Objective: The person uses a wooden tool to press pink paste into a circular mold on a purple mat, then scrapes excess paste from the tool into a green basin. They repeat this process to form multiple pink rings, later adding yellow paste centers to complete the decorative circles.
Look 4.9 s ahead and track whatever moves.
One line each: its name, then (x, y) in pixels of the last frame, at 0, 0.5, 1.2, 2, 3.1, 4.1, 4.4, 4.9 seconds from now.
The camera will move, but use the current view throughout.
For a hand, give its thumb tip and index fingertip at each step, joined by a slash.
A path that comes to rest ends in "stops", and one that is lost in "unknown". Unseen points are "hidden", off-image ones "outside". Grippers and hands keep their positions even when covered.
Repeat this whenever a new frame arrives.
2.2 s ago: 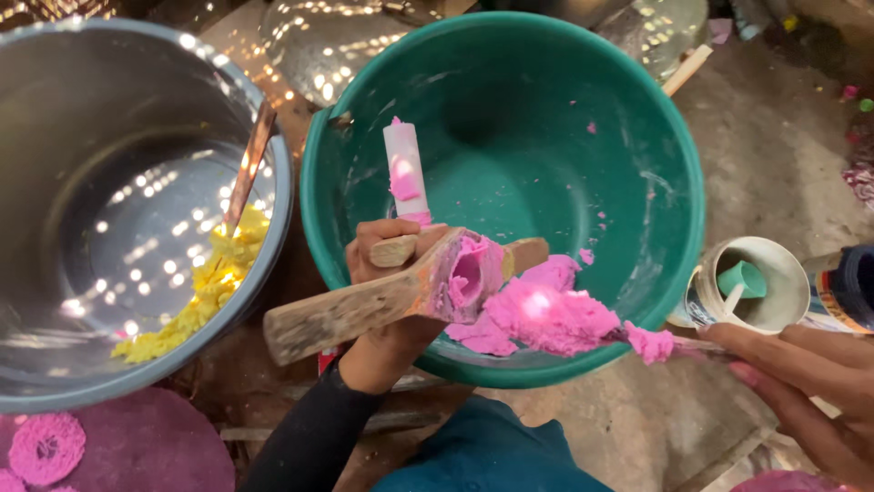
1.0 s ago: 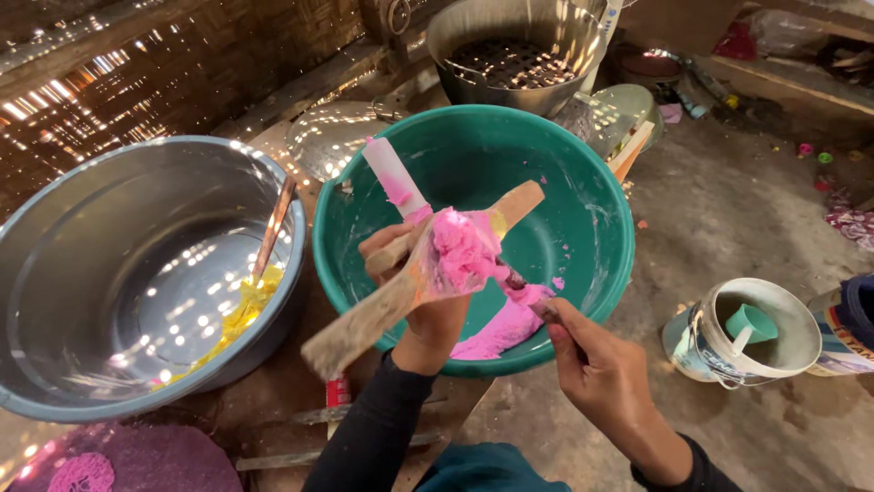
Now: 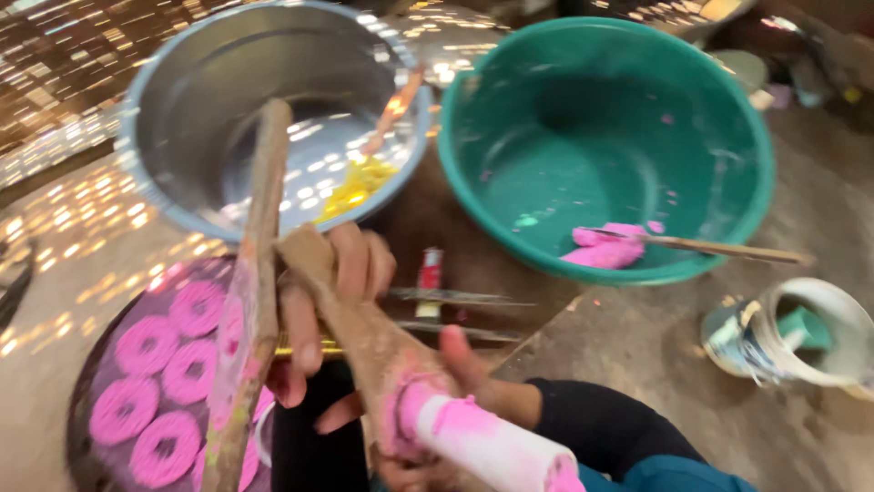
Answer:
wooden press holder with brass barrel: (246, 321) (215, 477) (216, 484) (231, 343) outside outside outside (125, 481)
wooden handle with white plunger: (403, 390) (359, 377) (265, 428) (280, 304) (164, 461) outside outside (136, 436)
white ring mold: hidden hidden hidden (371, 388) (371, 388) (371, 388) (371, 388) (354, 400)
left hand: (316, 364)/(305, 329) (269, 462)/(229, 445) outside/(212, 479) outside outside outside outside outside/(77, 475)
right hand: (540, 308)/(493, 293) (356, 475)/(355, 322) outside/(276, 441) (316, 437)/(278, 379) (302, 383)/(332, 357) (236, 467)/(272, 419) (239, 486)/(293, 446) (213, 446)/(270, 423)

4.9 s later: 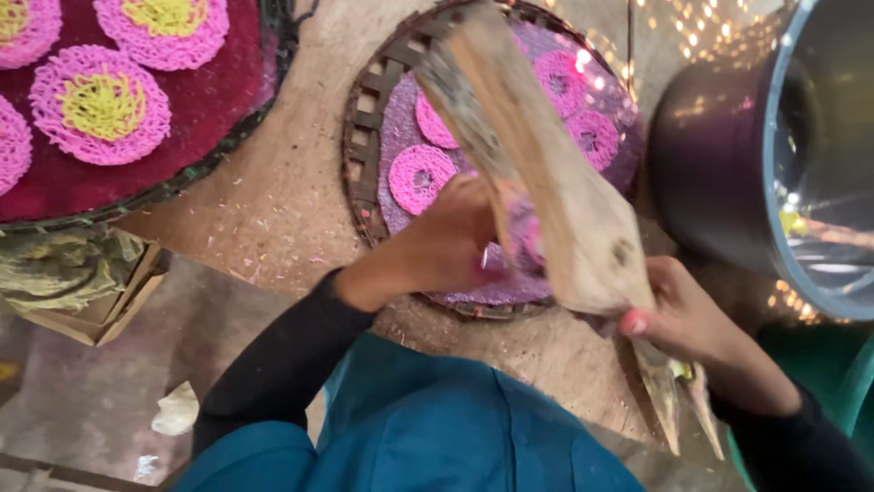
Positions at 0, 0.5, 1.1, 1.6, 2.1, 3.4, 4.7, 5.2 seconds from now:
wooden press holder with brass barrel: (512, 219) (387, 228) (402, 221) (406, 212) (425, 206) (547, 277) (560, 215) (475, 210)
wooden handle with white plunger: (580, 219) (408, 158) (437, 163) (438, 152) (455, 147) (584, 268) (616, 254) (504, 176)
white ring mold: (450, 264) (441, 260) (445, 258) (446, 256) (504, 266) (529, 264) hidden (523, 270)
left hand: (523, 253)/(532, 186) (450, 225)/(418, 158) (464, 231)/(435, 159) (467, 226)/(433, 153) (486, 225)/(454, 152) (478, 104)/(491, 151) (611, 288)/(624, 229) (539, 238)/(521, 162)
right hand: (641, 322)/(589, 309) (478, 312)/(453, 284) (489, 289)/(476, 254) (468, 292)/(456, 227) (521, 292)/(548, 231) (607, 310)/(603, 332) (670, 314)/(620, 323) (511, 278)/(511, 247)

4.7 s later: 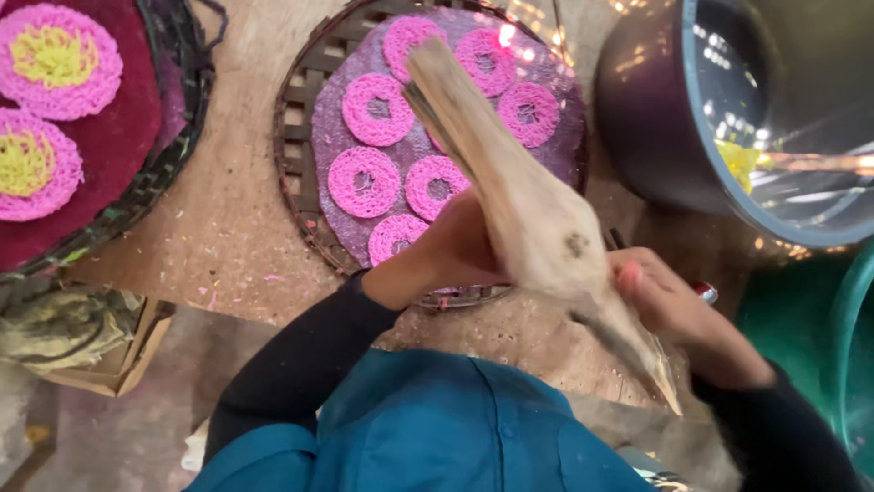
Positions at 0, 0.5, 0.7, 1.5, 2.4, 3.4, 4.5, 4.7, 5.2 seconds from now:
wooden press holder with brass barrel: (485, 205) (393, 218) (392, 216) (396, 216) hidden (566, 320) outside outside outside
wooden handle with white plunger: (546, 232) (414, 179) (417, 178) (408, 169) (334, 190) (742, 377) outside outside outside
long spatula with pink paste: hidden hidden hidden hidden hidden hidden outside (765, 479) outside
white ring mold: hidden (468, 265) (464, 264) (470, 261) (506, 185) (535, 146) stops
left hand: (539, 268)/(544, 207) (462, 232)/(428, 162) (458, 234)/(427, 169) (454, 224)/(424, 167) (391, 216)/(359, 170) (538, 350)/(549, 325) outside outside outside
right hand: (609, 281)/(575, 298) (466, 274)/(461, 244) (465, 272)/(465, 242) (469, 306)/(461, 264) (491, 223)/(547, 152) (686, 349)/(755, 329) (863, 484)/(855, 472) outside/(855, 469) (842, 472)/(826, 474)

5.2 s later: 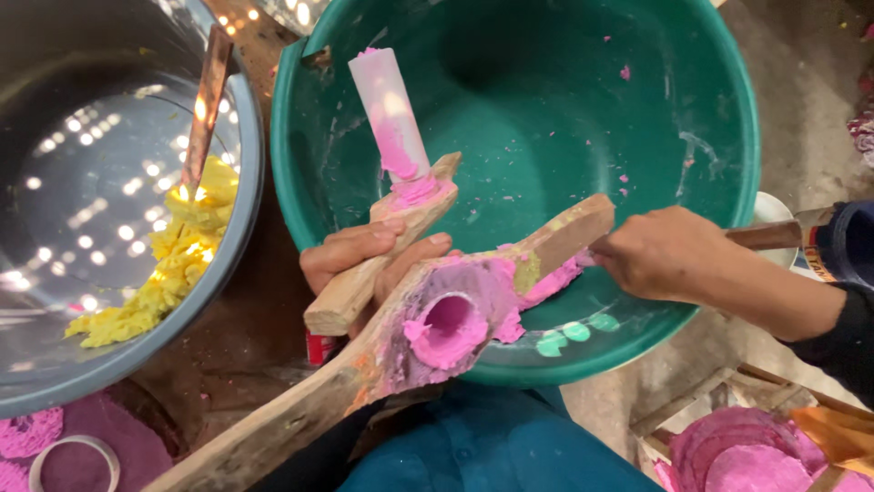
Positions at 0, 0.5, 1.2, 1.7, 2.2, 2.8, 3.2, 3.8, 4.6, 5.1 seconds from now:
wooden press holder with brass barrel: (444, 321) (437, 275) (467, 247) (467, 196) (461, 220) outside outside outside outside (262, 430)
wooden handle with white plunger: (403, 219) (407, 204) (426, 180) (412, 129) (399, 145) outside outside outside (284, 479) (304, 394)
long spatula with pink paste: (669, 246) (637, 266) (618, 216) (563, 226) (536, 219) (646, 234) (603, 211) stops
woven tray with purple mat: (82, 444) (82, 444) (82, 444) (82, 444) (82, 444) (82, 444) (82, 444) (82, 444) (82, 444) outside
left hand: (468, 259)/(438, 230) (468, 242)/(440, 215) (505, 232)/(492, 212) (490, 194)/(468, 181) (500, 185)/(454, 174) outside outside outside outside (256, 450)/(235, 446)
right hand: (597, 260)/(605, 258) (596, 295)/(578, 275) (658, 249)/(640, 228) (649, 302)/(626, 250) (599, 292)/(606, 267) (533, 343)/(524, 309) outside outside outside outside/(314, 438)

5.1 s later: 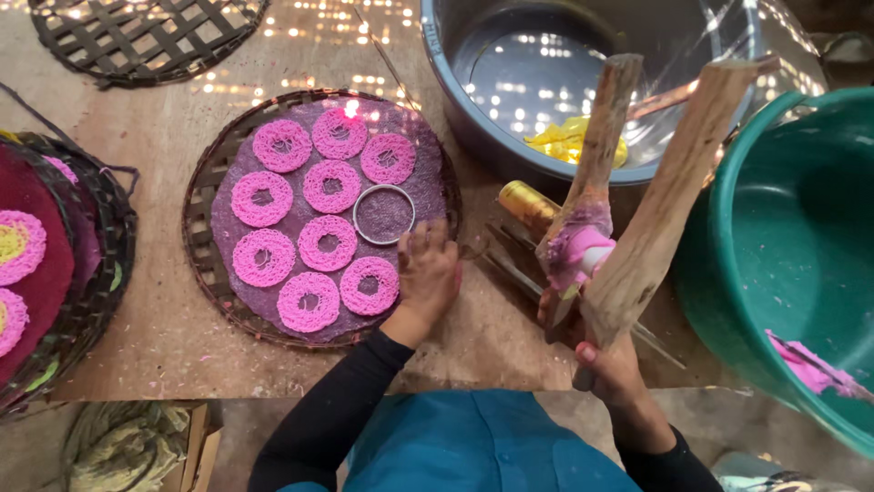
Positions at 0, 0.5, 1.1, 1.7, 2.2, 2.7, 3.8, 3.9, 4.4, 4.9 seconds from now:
wooden press holder with brass barrel: (574, 232) (521, 233) (291, 339) (321, 340) (339, 324) (315, 345) (225, 349) (234, 346) (207, 168) (221, 99)
wooden handle with white plunger: (649, 232) (568, 226) (349, 297) (362, 307) (377, 291) (346, 316) (210, 304) (216, 298) (181, 127) (217, 71)
white ring mold: (384, 215) (384, 215) (384, 215) (384, 215) (384, 215) (384, 215) (382, 308) (384, 310) (520, 349) (524, 342)
woven tray with purple mat: (322, 219) (347, 262) stops
left hand: (458, 262)/(451, 246) (399, 391)/(407, 374) (21, 351)/(113, 255) (154, 304)/(193, 298) (204, 274)/(227, 279) (175, 301)/(200, 299) (240, 320)/(221, 287) (213, 319)/(220, 278) (263, 166)/(237, 145) (243, 109)/(238, 106)
right hand: (585, 350)/(568, 278) (555, 336)/(538, 281) (474, 314)/(454, 292) (434, 313)/(452, 296) (428, 303)/(463, 283) (398, 328)/(433, 313) (387, 343)/(350, 291) (387, 343)/(348, 287) (519, 388)/(490, 312) (597, 336)/(646, 274)

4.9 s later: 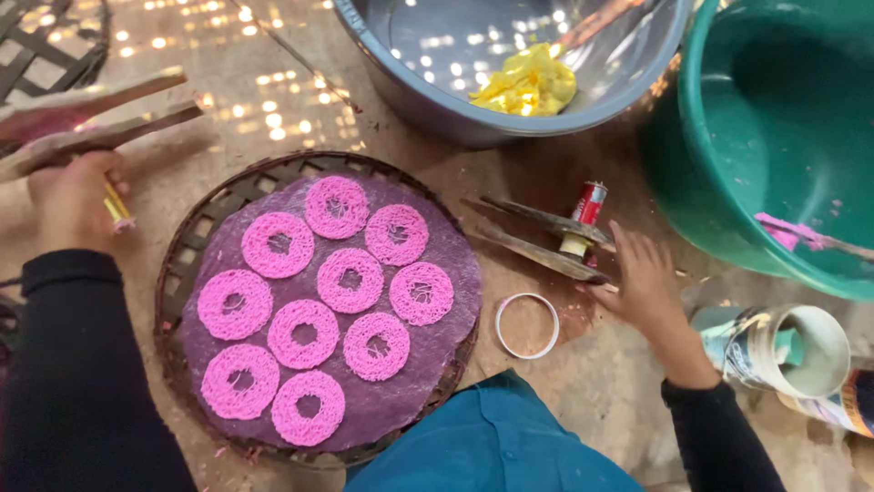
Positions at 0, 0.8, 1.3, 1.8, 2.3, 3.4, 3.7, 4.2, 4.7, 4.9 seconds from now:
wooden press holder with brass barrel: (82, 144) (164, 168) stops
small gray wooden press with red barrel: (574, 242) (445, 253) (388, 280) (392, 263) (435, 228) (359, 219) (386, 185) (413, 182) (344, 234) (313, 271)
left hand: (116, 149)/(107, 148) (78, 273)/(250, 246) (149, 343)/(207, 363) (118, 345)/(195, 360) (248, 232)/(287, 264) (143, 249)/(195, 273) (147, 208)/(210, 233) (247, 160)/(280, 192) (79, 278)/(151, 301) (58, 348)/(127, 360)
right hand: (580, 287)/(611, 218) (498, 295)/(466, 304) (411, 289)/(418, 293) (421, 280)/(413, 270) (465, 230)/(497, 252) (381, 218)/(426, 221) (416, 183)/(440, 201) (443, 175)/(487, 196) (375, 231)/(401, 232) (332, 267)/(380, 258)

